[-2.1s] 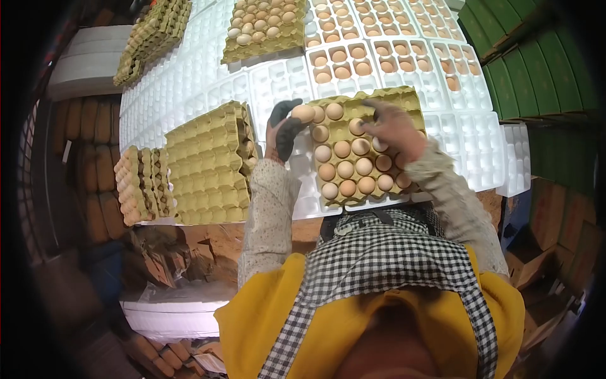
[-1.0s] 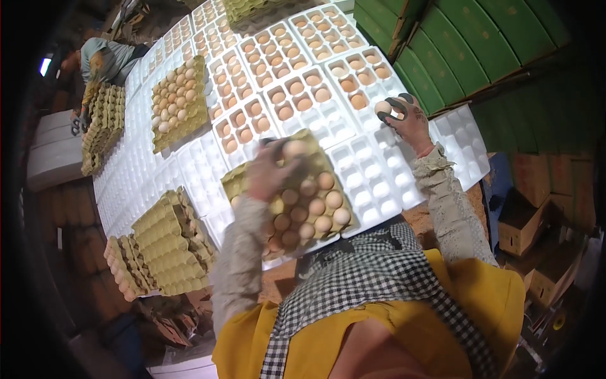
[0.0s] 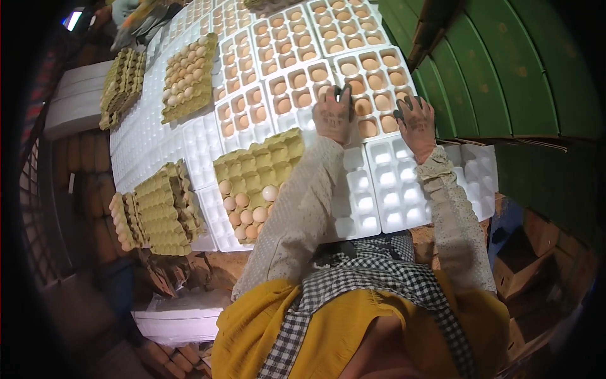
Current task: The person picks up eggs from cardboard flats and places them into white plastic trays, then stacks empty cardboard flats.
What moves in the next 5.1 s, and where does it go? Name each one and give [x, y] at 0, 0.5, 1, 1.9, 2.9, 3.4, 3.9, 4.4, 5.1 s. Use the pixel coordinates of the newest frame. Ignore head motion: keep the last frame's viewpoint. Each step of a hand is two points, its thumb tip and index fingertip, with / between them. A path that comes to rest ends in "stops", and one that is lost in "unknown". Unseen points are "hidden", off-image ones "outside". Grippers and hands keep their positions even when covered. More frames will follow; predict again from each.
handful of eggs: hidden [230, 185] [208, 196] [232, 212] [229, 214] [304, 114] [319, 120] hidden hidden
handful of eggs: hidden hidden [284, 191] [245, 144] [318, 182] [349, 147] [381, 143] [349, 158] [349, 158]
handful of eggs: hidden hidden hidden hidden hidden hidden hidden [291, 188] [319, 201]
left hand: [353, 108]/[351, 89] [236, 184]/[228, 169] [204, 195]/[214, 183] [232, 211]/[233, 200] [230, 221]/[228, 206] [306, 120]/[294, 109] [327, 138]/[331, 124] [267, 205]/[264, 184] [304, 211]/[300, 192]
right hand: [398, 120]/[401, 99] [269, 201]/[264, 177] [279, 192]/[276, 168] [244, 141]/[246, 141] [316, 192]/[321, 171] [344, 154]/[352, 138] [373, 142]/[375, 125] [305, 199]/[302, 175] [322, 210]/[325, 187]

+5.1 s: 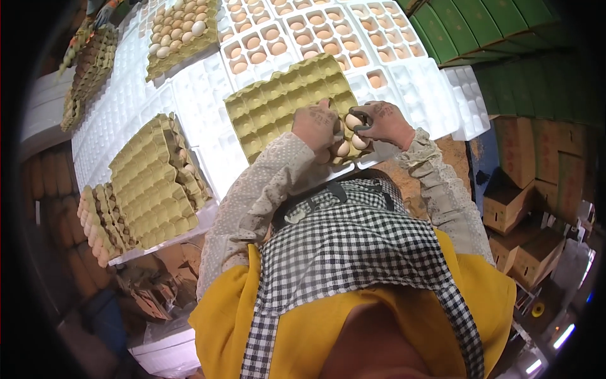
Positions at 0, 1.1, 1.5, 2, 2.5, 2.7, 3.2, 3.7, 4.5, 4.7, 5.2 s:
handful of eggs: [331, 128] [406, 107] [407, 94] [385, 74] [398, 43] [410, 45] hidden hidden hidden hidden hidden
handful of eggs: [355, 121] [446, 87] [416, 63] [419, 62] [423, 73] [446, 87] [428, 88] hidden hidden hidden hidden
handful of eggs: hidden hidden hidden hidden hidden hidden [288, 147] [252, 152] [243, 181] [261, 182] [456, 101]
handful of eggs: hidden hidden hidden hidden hidden hidden hidden [297, 137] [306, 147] [296, 167] [483, 91]
left hand: [337, 138]/[329, 121] [408, 117]/[398, 97] [419, 106]/[405, 83] [393, 85]/[393, 69] [408, 60]/[412, 44] [411, 57]/[412, 38] [343, 121]/[339, 103] [248, 159]/[247, 145] [260, 189]/[252, 165] [265, 191]/[259, 174] [443, 106]/[432, 100]
right hand: [359, 132]/[355, 110] [439, 96]/[448, 82] [411, 77]/[417, 57] [420, 79]/[423, 61] [430, 78]/[428, 71] [439, 85]/[437, 76] [421, 99]/[421, 84] [306, 142]/[296, 126] [315, 167]/[311, 153] [309, 176]/[302, 159] [481, 90]/[478, 87]

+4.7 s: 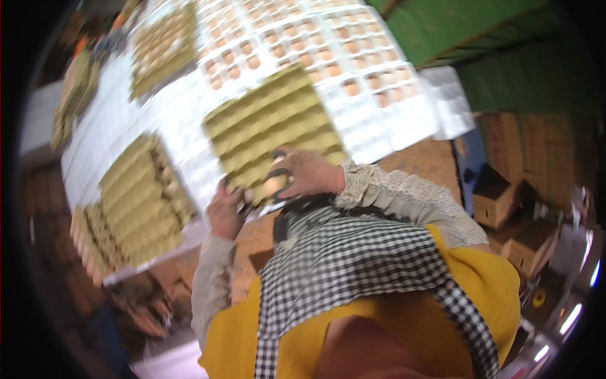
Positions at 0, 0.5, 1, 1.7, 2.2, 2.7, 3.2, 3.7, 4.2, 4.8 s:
green cardboard egg flat: [273, 135] [273, 135] [273, 135] [273, 135] [280, 136] [146, 182] [141, 208] [126, 175] [337, 16] [334, 23]
empty green cardboard flat: [140, 201] [140, 201] [140, 201] [140, 201] [140, 201] [140, 201] [140, 216] [128, 179] [339, 20] [334, 27]
handful of eggs: [242, 196] [436, 105] [441, 85] hidden hidden hidden hidden hidden hidden hidden
handful of eggs: [276, 180] [466, 92] hidden hidden hidden hidden hidden hidden hidden hidden
left hand: [248, 204]/[242, 188] [423, 111]/[412, 105] [434, 93]/[430, 81] [427, 110]/[427, 95] [255, 157]/[231, 150] [162, 249]/[157, 250] [158, 251]/[160, 252] [147, 255]/[129, 256] [217, 165]/[213, 151] [125, 192]/[123, 200]
right hand: [289, 189]/[282, 172] [464, 92]/[460, 89] [454, 99]/[451, 89] [439, 108]/[436, 101] [370, 134]/[368, 105] [191, 109]/[176, 88] [120, 153]/[124, 143] [160, 116]/[160, 104] [362, 52]/[357, 67] [166, 187]/[177, 161]

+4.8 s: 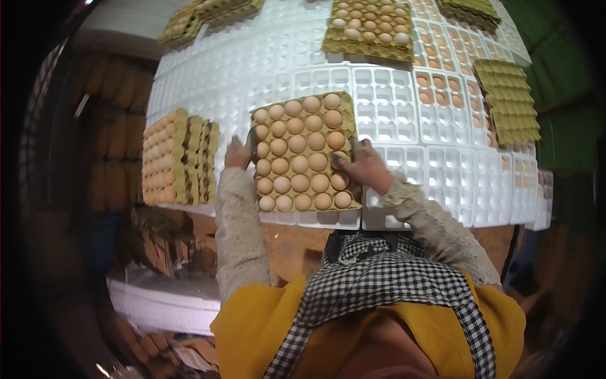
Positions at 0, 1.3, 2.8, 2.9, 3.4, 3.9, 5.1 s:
cardboard flat of brown eggs: [303, 153] [456, 180] [442, 178] stops
handful of eggs: hidden [467, 150] [489, 160] [508, 170] [512, 170] [499, 176] hidden
handful of eggs: hidden hidden [443, 145] [447, 150] [484, 158] [479, 169] hidden
left hand: [253, 133]/[236, 139] [413, 164]/[404, 144] [444, 166]/[446, 150] [446, 162]/[443, 147] [486, 166]/[481, 149] [481, 184]/[479, 166] [438, 170]/[436, 156]
right hand: [337, 160]/[354, 141] [473, 160]/[482, 149] [491, 159]/[488, 147] [508, 177]/[504, 163] [507, 177]/[514, 162] [495, 182]/[501, 167] [494, 191]/[487, 174]

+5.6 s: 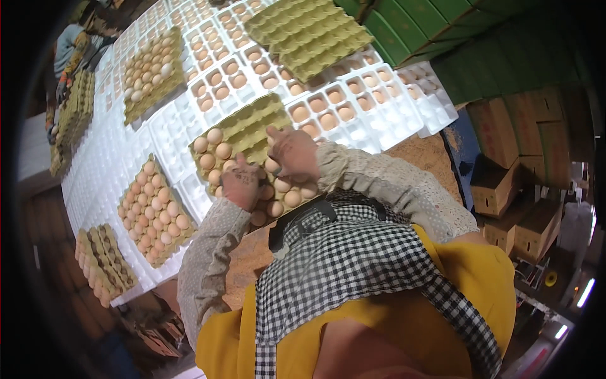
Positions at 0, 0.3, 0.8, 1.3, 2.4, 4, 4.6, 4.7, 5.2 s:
handful of eggs: [276, 152] [403, 129] [403, 100] [393, 122] hidden hidden hidden hidden hidden
handful of eggs: [232, 171] [278, 166] [377, 116] [373, 123] hidden hidden hidden hidden hidden
handful of eggs: hidden hidden hidden hidden [217, 171] [313, 134] [430, 114] stops
handful of eggs: hidden hidden hidden hidden [218, 133] [450, 119] [452, 105] [451, 105] hidden
left hand: [254, 180]/[246, 166] [290, 151]/[286, 143] [383, 125]/[371, 118] [379, 137]/[380, 120] [219, 171]/[208, 169] [315, 123]/[315, 119] [434, 131]/[429, 111] [431, 128]/[426, 106] [430, 131]/[430, 112]
right hand: [282, 162]/[277, 153] [406, 125]/[389, 117] [401, 119]/[404, 97] [401, 140]/[393, 128] [235, 146]/[214, 141] [453, 117]/[447, 111] [446, 103]/[445, 98] [446, 105]/[446, 101] [436, 110]/[436, 98]

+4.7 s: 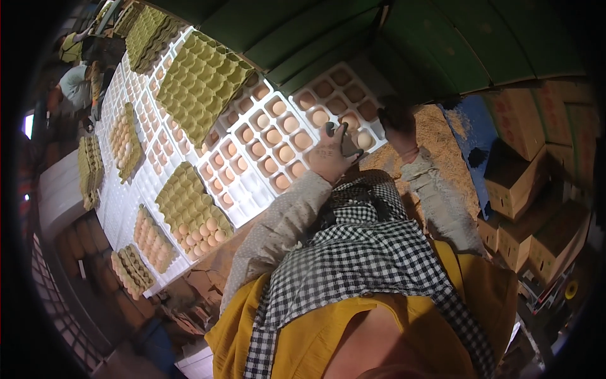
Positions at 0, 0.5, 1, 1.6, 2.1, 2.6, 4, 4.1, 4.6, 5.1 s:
handful of eggs: hidden hidden [178, 235] [169, 237] [178, 225] [203, 238] hidden hidden hidden hidden
handful of eggs: hidden hidden [214, 228] [211, 227] [222, 225] [245, 210] hidden hidden hidden hidden
handful of pale eggs: hidden hidden hidden hidden hidden hidden [196, 246] [196, 246] [210, 245] [175, 219]
left hand: [354, 154]/[343, 126] [356, 156]/[353, 131] [197, 232]/[188, 226] [168, 242]/[169, 226] [180, 229]/[177, 218] [209, 245]/[204, 237] [187, 233]/[177, 232] [188, 230]/[179, 230] [191, 248]/[186, 235] [194, 252]/[185, 241]
right hand: [380, 115]/[378, 109] [373, 120]/[367, 106] [251, 207]/[238, 190] [212, 230]/[217, 216] [225, 236]/[222, 225] [252, 207]/[241, 201] [215, 244]/[206, 228] [207, 247]/[202, 230] [216, 255]/[210, 240] [172, 219]/[174, 211]

